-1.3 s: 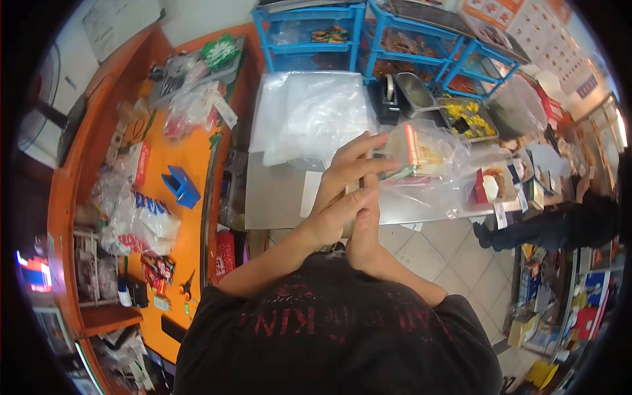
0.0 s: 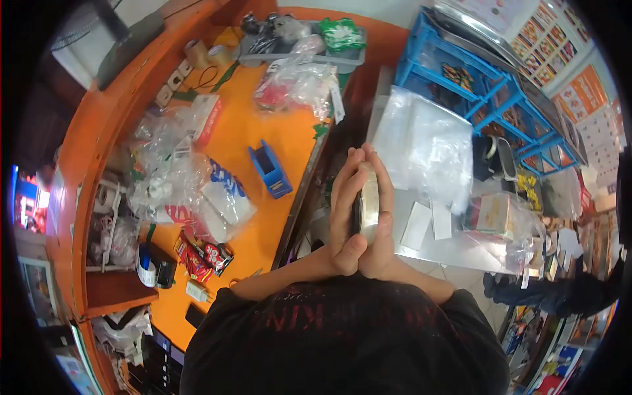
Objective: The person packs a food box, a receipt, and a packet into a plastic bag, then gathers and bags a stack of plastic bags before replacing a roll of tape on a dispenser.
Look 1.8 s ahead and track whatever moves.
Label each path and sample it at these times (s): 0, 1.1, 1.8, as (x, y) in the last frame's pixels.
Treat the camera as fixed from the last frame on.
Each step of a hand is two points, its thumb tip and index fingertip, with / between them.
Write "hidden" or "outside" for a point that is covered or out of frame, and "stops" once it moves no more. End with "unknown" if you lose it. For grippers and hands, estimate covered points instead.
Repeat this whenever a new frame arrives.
roll of clear tape: (367, 202) (254, 147) (254, 150)
left hand: (363, 240)/(361, 168) (245, 176)/(252, 180) (254, 180)/(257, 182)
right hand: (389, 218)/(374, 154) (252, 145)/(263, 140) (247, 148)/(260, 142)

